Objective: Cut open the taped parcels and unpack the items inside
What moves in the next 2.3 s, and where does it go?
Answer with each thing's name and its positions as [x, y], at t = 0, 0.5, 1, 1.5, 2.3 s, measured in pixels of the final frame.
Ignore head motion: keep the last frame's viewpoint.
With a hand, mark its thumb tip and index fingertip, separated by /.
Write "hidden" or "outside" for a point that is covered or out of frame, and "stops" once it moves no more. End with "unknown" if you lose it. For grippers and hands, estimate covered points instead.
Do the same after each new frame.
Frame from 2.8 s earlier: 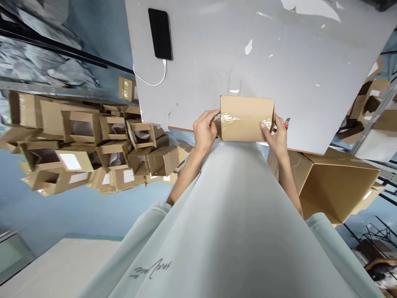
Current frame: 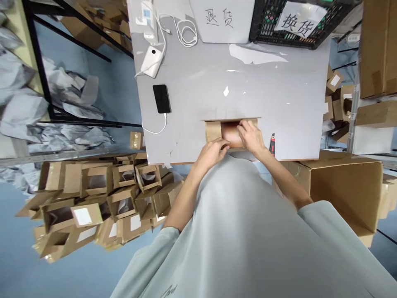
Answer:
small taped cardboard box: [231, 134] [233, 138] [237, 136] [238, 139] [233, 130]
orange and yellow packet: [231, 134] [231, 134] [232, 134] [235, 131] [243, 126]
left hand: [227, 147]/[231, 148] [219, 153]/[218, 143] [247, 144]/[246, 144] unknown
right hand: [239, 131]/[234, 131] [248, 152]/[250, 143] [250, 153]/[255, 141] [250, 153]/[253, 142] [237, 135]/[243, 141]

